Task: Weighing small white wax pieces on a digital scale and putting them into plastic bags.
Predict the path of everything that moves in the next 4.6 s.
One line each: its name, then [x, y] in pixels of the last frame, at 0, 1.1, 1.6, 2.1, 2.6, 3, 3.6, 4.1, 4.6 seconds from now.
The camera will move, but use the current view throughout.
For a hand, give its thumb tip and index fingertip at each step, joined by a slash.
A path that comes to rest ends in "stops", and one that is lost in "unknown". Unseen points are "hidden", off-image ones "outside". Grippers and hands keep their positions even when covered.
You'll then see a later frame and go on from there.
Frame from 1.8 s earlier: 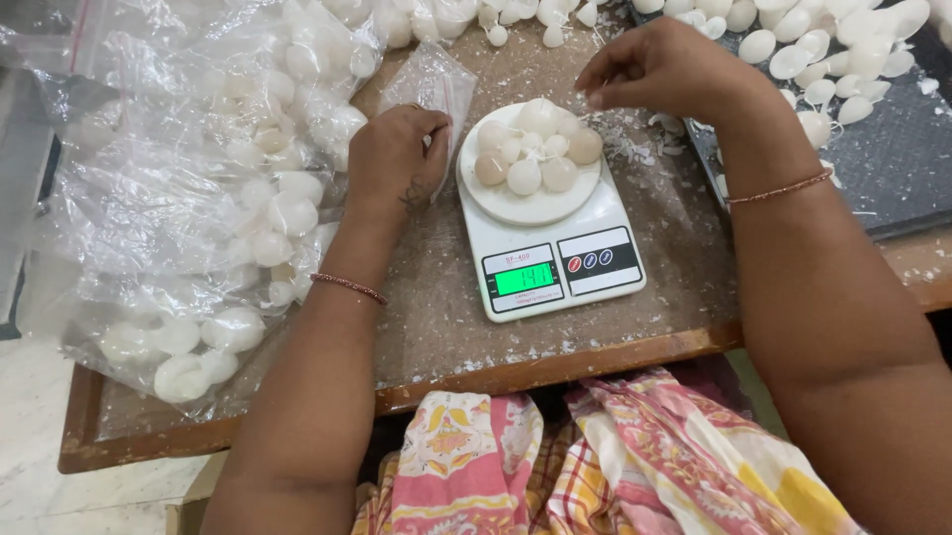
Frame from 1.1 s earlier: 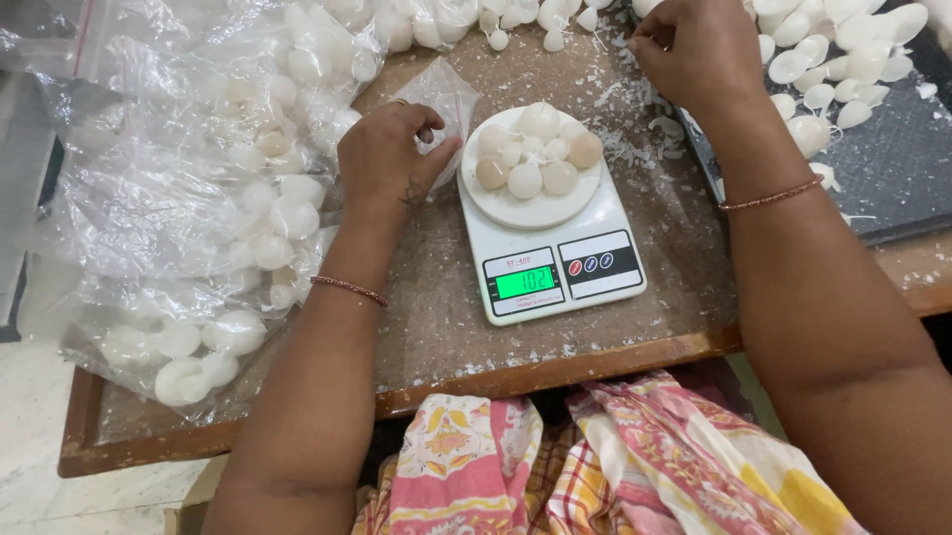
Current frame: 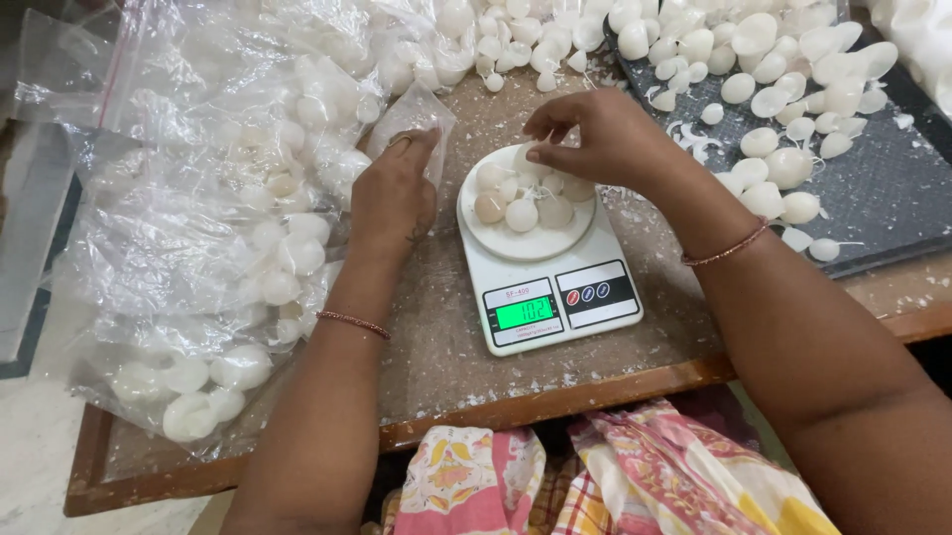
small clear zip bag: [416, 126] [443, 113] [465, 117] [444, 162] [442, 163] [449, 164] [451, 169] [427, 172] [439, 177]
large white wax piece: [533, 159] [453, 207] [473, 175] [441, 198] [435, 177] [442, 180] hidden hidden hidden
left hand: [416, 176]/[433, 131] [447, 163]/[434, 96] [464, 174]/[476, 120] [419, 158]/[439, 109] [404, 160]/[425, 118] [420, 174]/[447, 121] [431, 179]/[459, 125] [393, 157]/[415, 110] [411, 173]/[436, 123]
right hand: [532, 160]/[534, 134] [466, 231]/[453, 191] [482, 200]/[492, 174] [537, 103]/[539, 107] [583, 217]/[554, 158] [592, 192]/[569, 155] [491, 176]/[490, 170] [561, 213]/[551, 168] [564, 213]/[559, 175]

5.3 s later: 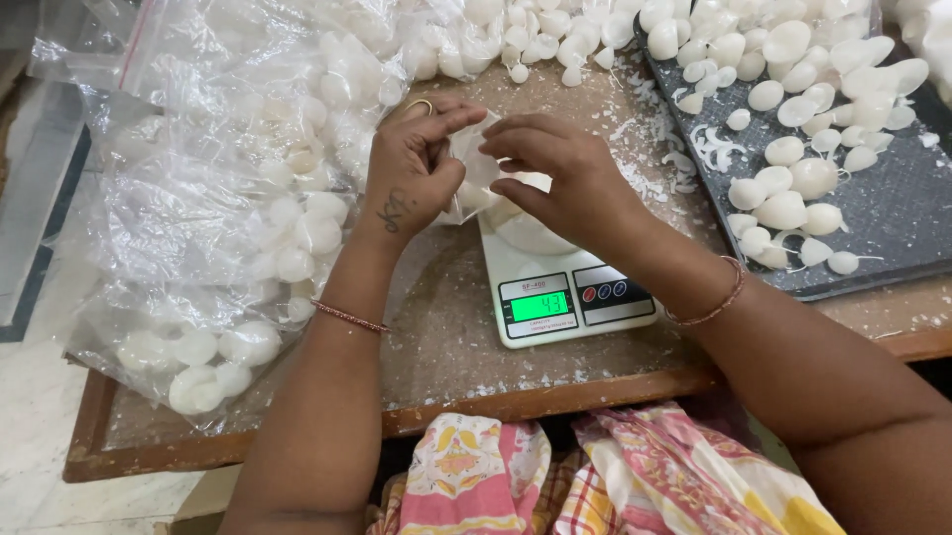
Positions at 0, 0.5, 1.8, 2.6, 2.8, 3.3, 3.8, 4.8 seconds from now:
small clear zip bag: [470, 175] [451, 163] [452, 154] [463, 189] [458, 207] [445, 217] [548, 194] [552, 180]
beige wax piece: [511, 199] [511, 199] [519, 148] hidden hidden hidden hidden hidden
left hand: [455, 161]/[483, 115] [419, 140]/[444, 94] [430, 159]/[453, 78] [446, 183]/[496, 127] [423, 172]/[473, 126] [417, 149]/[443, 95] [498, 176]/[507, 116] [518, 161]/[519, 150]
right hand: [492, 183]/[484, 150] [524, 163]/[497, 156] [509, 171]/[510, 132] [483, 204]/[483, 186] [519, 178]/[494, 151] [480, 261]/[468, 198] [553, 140]/[592, 135] [589, 96]/[601, 94]

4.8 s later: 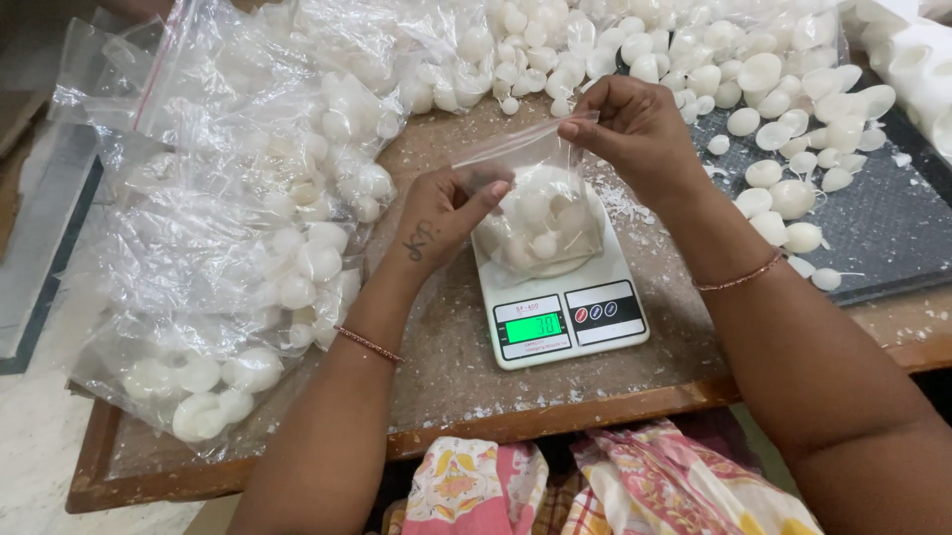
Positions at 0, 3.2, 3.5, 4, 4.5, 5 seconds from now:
small clear zip bag: hidden hidden hidden outside [64, 505] [446, 177]
left hand: [503, 189]/[504, 178] outside outside outside [10, 464]/outside [463, 118]/[453, 122]

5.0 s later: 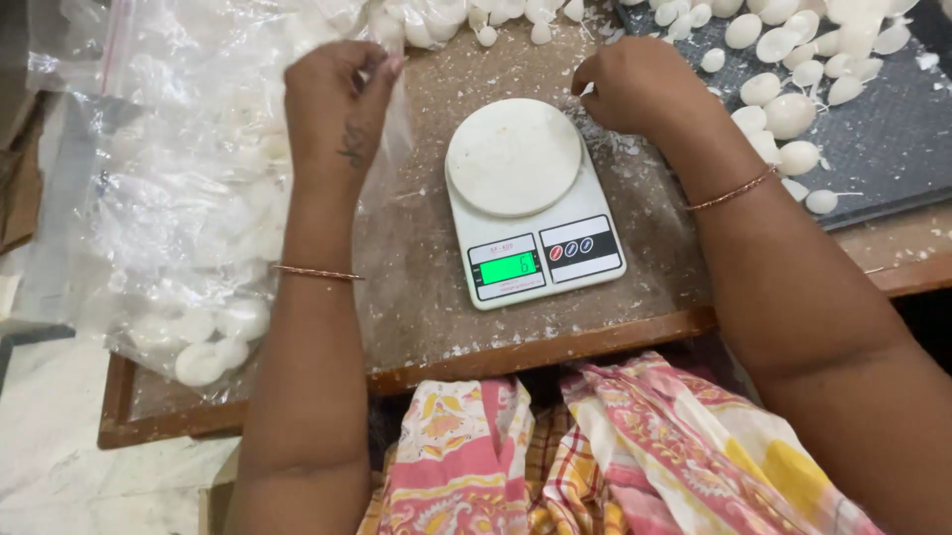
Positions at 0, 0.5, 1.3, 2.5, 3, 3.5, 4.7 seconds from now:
small clear zip bag: [384, 126] [389, 188] [373, 255] stops
left hand: [395, 62]/[389, 67] [415, 113]/[400, 121] [442, 229]/[445, 168] [437, 216]/[439, 158] stops
right hand: [592, 97]/[581, 89] outside [549, 133]/[564, 132] [568, 66]/outside [581, 82]/[615, 5] [617, 67]/outside [566, 106]/[569, 30]

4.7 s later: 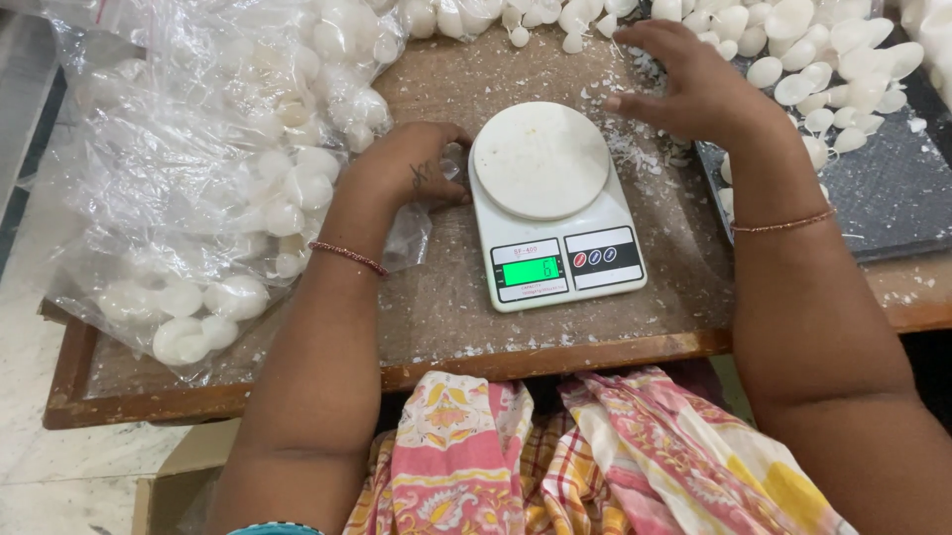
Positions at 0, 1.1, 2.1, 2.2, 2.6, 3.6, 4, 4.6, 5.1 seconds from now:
right hand: [608, 111]/[620, 35] [622, 109]/[639, 39] [598, 263]/[509, 135] [596, 267]/[503, 147] [593, 273]/[511, 146] [599, 266]/[525, 140] [599, 266]/[510, 157] [597, 270]/[510, 157] [597, 264]/[517, 152]

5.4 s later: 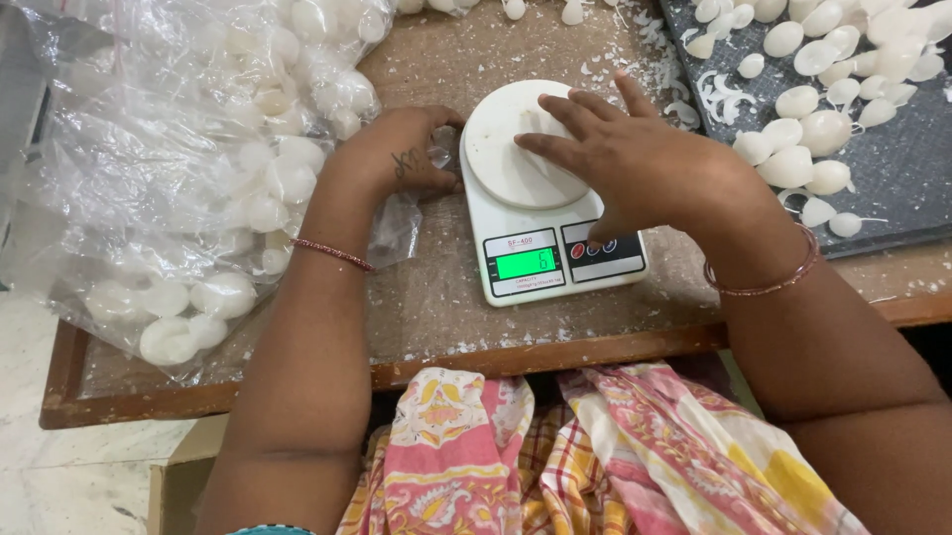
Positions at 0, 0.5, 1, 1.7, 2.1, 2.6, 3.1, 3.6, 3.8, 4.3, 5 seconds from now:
small clear zip bag: [396, 226] [396, 226] [396, 226] [396, 226] [396, 226] [396, 226] [396, 226] [384, 186] [451, 168] [496, 110] [504, 46]
left hand: [453, 191]/[461, 125] [454, 190]/[461, 126] [452, 190]/[457, 124] [451, 188]/[459, 123] [453, 187]/[461, 122] [454, 188]/[463, 121] [451, 187]/[461, 120] [434, 138]/[444, 84] [482, 97]/[476, 23] [520, 85]/[484, 51] [465, 50]/[451, 53]
right hand: [598, 252]/[511, 133] [600, 251]/[513, 132] [597, 252]/[512, 129] [605, 245]/[523, 129] [619, 240]/[532, 126] [617, 244]/[537, 123] [613, 239]/[531, 119] [592, 67]/[598, 66] [518, 136]/[513, 122] [536, 112]/[534, 117] [565, 71]/[570, 82]

